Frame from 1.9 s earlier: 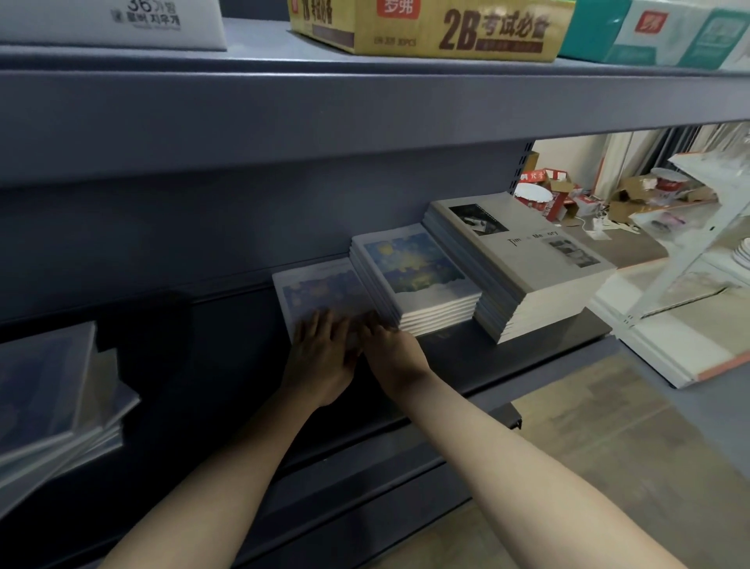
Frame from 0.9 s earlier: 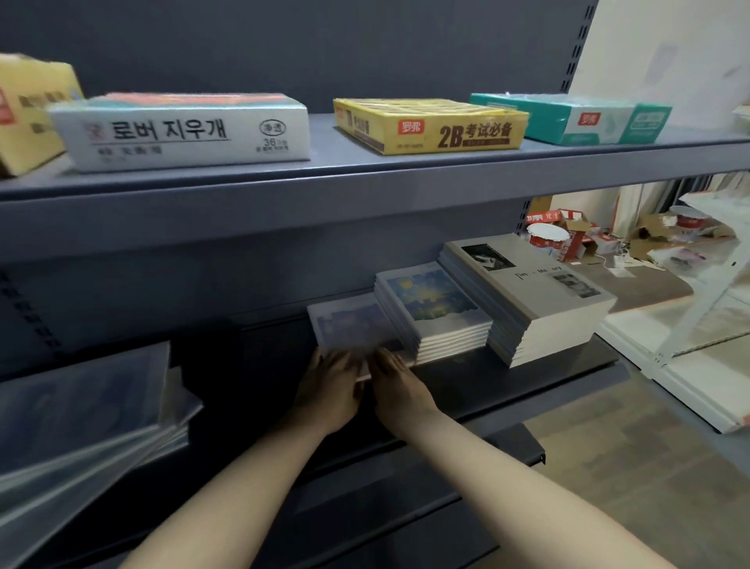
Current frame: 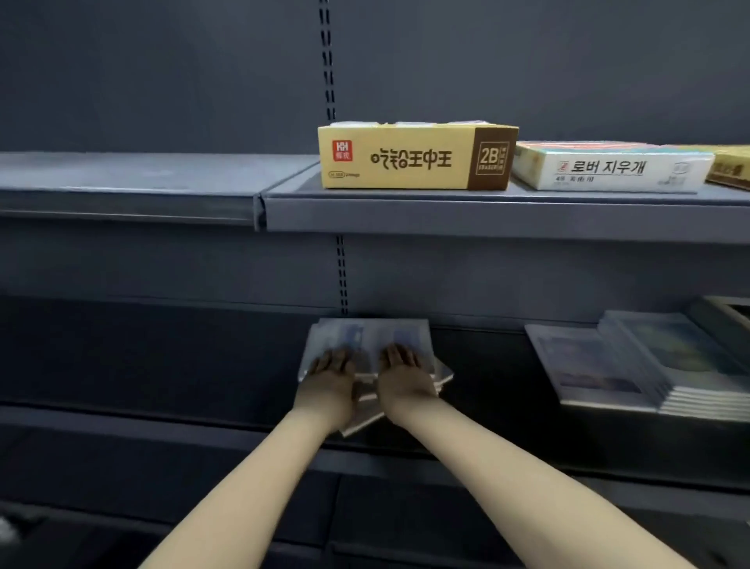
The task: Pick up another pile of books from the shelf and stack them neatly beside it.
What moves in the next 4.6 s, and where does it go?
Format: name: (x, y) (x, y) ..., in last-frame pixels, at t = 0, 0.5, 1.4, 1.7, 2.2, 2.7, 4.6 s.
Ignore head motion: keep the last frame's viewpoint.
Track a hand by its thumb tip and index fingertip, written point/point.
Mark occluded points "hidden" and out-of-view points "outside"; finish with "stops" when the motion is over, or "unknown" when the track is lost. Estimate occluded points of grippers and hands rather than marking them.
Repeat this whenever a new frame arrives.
blue cloud-cover notebook: (373, 344) (374, 345) (381, 347) (383, 358) (405, 371) (435, 361) (592, 365)
left hand: (361, 377)/(356, 338) (350, 377)/(352, 357) (325, 418)/(351, 382) (362, 431)/(371, 394) (401, 412)/(410, 383) (458, 411)/(466, 377) (654, 420)/(604, 383)
right hand: (387, 371)/(385, 338) (383, 365)/(384, 359) (392, 389)/(386, 376) (389, 392)/(387, 390) (444, 418)/(424, 381) (501, 421)/(483, 416) (629, 411)/(611, 428)

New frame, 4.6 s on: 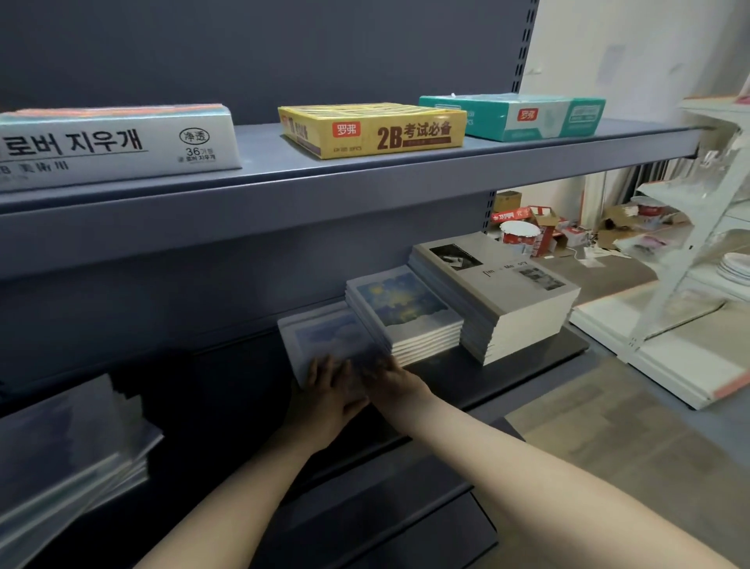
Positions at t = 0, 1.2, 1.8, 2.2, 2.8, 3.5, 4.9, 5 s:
purple sunset-cover notebook: (53, 446) (53, 446) (53, 446) (53, 446) (53, 446) (74, 428) (100, 444) (111, 438)
left hand: (372, 390)/(346, 359) (344, 380)/(336, 342) (272, 394)/(254, 357) (84, 458)/(53, 407) outside outside (41, 549)/(61, 495) (65, 549)/(81, 461)
right hand: (360, 385)/(356, 403) (350, 372)/(347, 352) (336, 403)/(329, 363) (157, 452)/(151, 407) outside outside/(5, 484) (109, 516)/(89, 483) (114, 521)/(113, 490)

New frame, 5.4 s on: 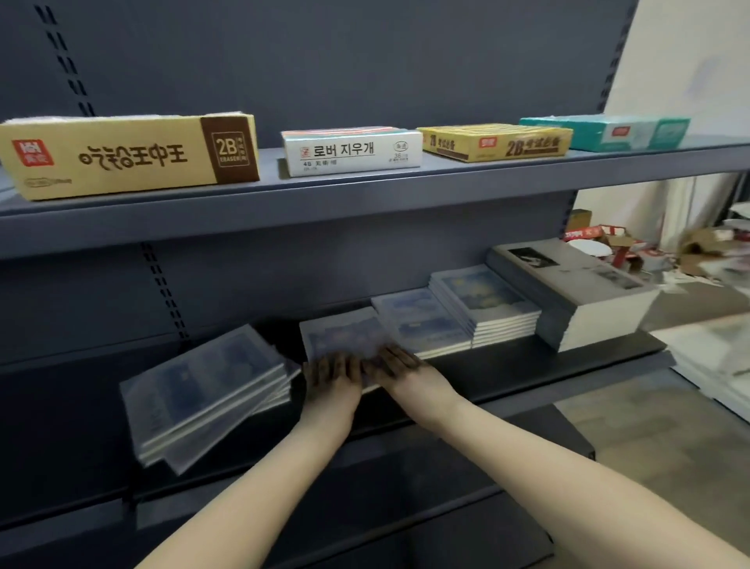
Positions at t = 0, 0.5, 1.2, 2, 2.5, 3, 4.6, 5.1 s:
purple sunset-cover notebook: (347, 346) (405, 337) (409, 320) (416, 312) stops
blue cloud-cover notebook: (202, 385) (202, 385) (202, 385) (202, 385) (202, 385) (202, 385) (228, 377) (249, 365)
left hand: (351, 383)/(354, 342) (410, 370)/(402, 350) (403, 359)/(404, 339) (435, 351)/(425, 316) (425, 361)/(410, 305) (307, 388)/(297, 324) (202, 453)/(212, 396) (226, 413)/(212, 400)
right hand: (387, 385)/(376, 384) (436, 383)/(432, 384) (437, 346)/(433, 345) (439, 348)/(435, 318) (451, 356)/(439, 320) (342, 370)/(327, 331) (260, 388)/(263, 379) (254, 408)/(259, 389)

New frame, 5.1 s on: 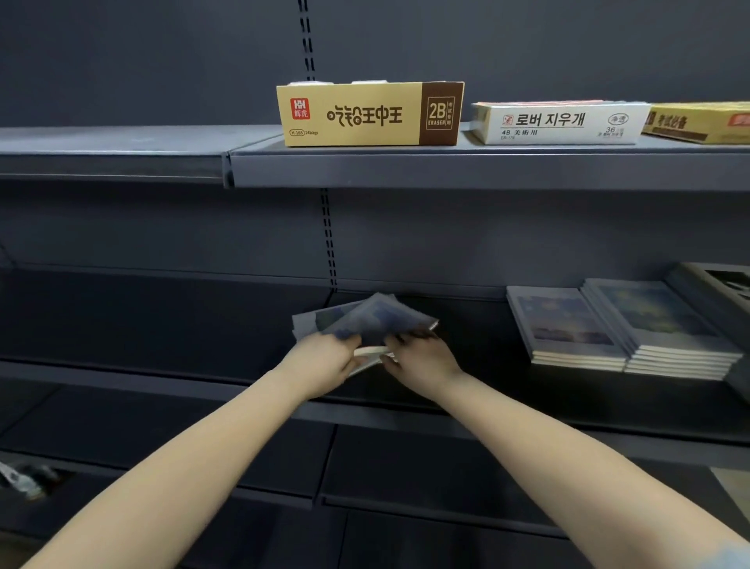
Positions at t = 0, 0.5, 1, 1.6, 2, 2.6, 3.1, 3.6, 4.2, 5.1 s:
blue cloud-cover notebook: (377, 323) (387, 335) (415, 330) (550, 340) (556, 325) (553, 317) (555, 315) (566, 317) stops
blue and yellow starry-cover notebook: (319, 321) (319, 321) (319, 321) (319, 321) (319, 321) (319, 321) (319, 321) (319, 321) (319, 321) (364, 326)
left hand: (367, 352)/(356, 338) (348, 394)/(373, 365) (408, 372)/(437, 335) (535, 377)/(539, 368) (586, 374)/(567, 337) (585, 353)/(566, 324) (584, 355)/(557, 337) (541, 344)/(526, 317) (364, 356)/(356, 316) (331, 350)/(322, 336)
right hand: (385, 356)/(391, 342) (425, 367)/(410, 337) (474, 369)/(461, 363) (623, 389)/(604, 389) (617, 374)/(607, 372) (611, 359)/(604, 350) (604, 370)/(599, 325) (605, 352)/(593, 313) (412, 355)/(401, 326) (335, 370)/(346, 324)

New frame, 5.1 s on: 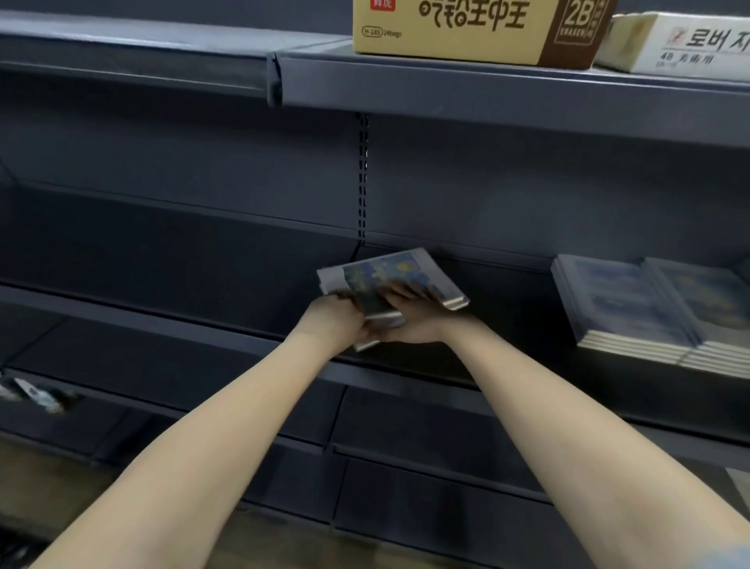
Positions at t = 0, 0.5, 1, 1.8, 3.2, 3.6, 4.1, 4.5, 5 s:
blue and yellow starry-cover notebook: (393, 286) (395, 291) (411, 307) (518, 295) (624, 292) stops
frosted blue-cover notebook: hidden (360, 297) (360, 297) (360, 297) (360, 297) (360, 297) (360, 297) (384, 294) (384, 288)
left hand: (363, 311)/(353, 294) (339, 329)/(345, 313) (370, 352)/(356, 342) (456, 351)/(475, 324) (630, 335)/(620, 302) (611, 349)/(596, 298) (456, 325)/(435, 275) (394, 341)/(389, 291) (373, 324)/(388, 294)
right hand: (367, 333)/(378, 283) (406, 324)/(385, 305) (420, 384)/(414, 321) (571, 350)/(548, 331) (693, 338)/(678, 319) (667, 362)/(656, 321) (502, 325)/(496, 291) (397, 328)/(406, 297) (397, 320)/(399, 293)

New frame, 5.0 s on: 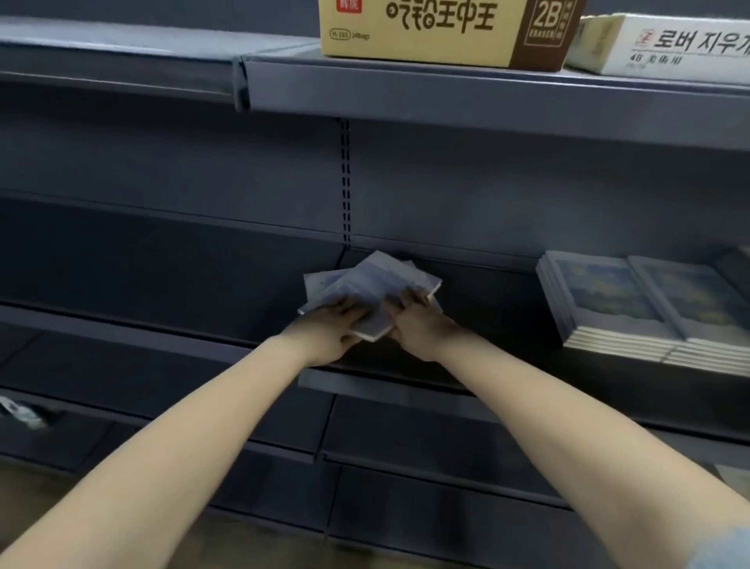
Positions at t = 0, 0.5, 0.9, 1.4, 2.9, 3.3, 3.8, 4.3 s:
frosted blue-cover notebook: (370, 292) (377, 296) (377, 302) (507, 267) (614, 287) stops
left hand: (358, 329)/(373, 299) (380, 337)/(380, 325) (337, 365)/(380, 333) (489, 301)/(531, 270) (615, 329)/(607, 292) (517, 337)/(496, 301) (389, 370)/(366, 336) (335, 343)/(336, 302)
right hand: (383, 325)/(384, 297) (402, 345)/(403, 336) (425, 355)/(398, 321) (566, 308)/(538, 269) (634, 326)/(624, 301) (565, 335)/(548, 308) (454, 354)/(431, 328) (392, 333)/(380, 298)

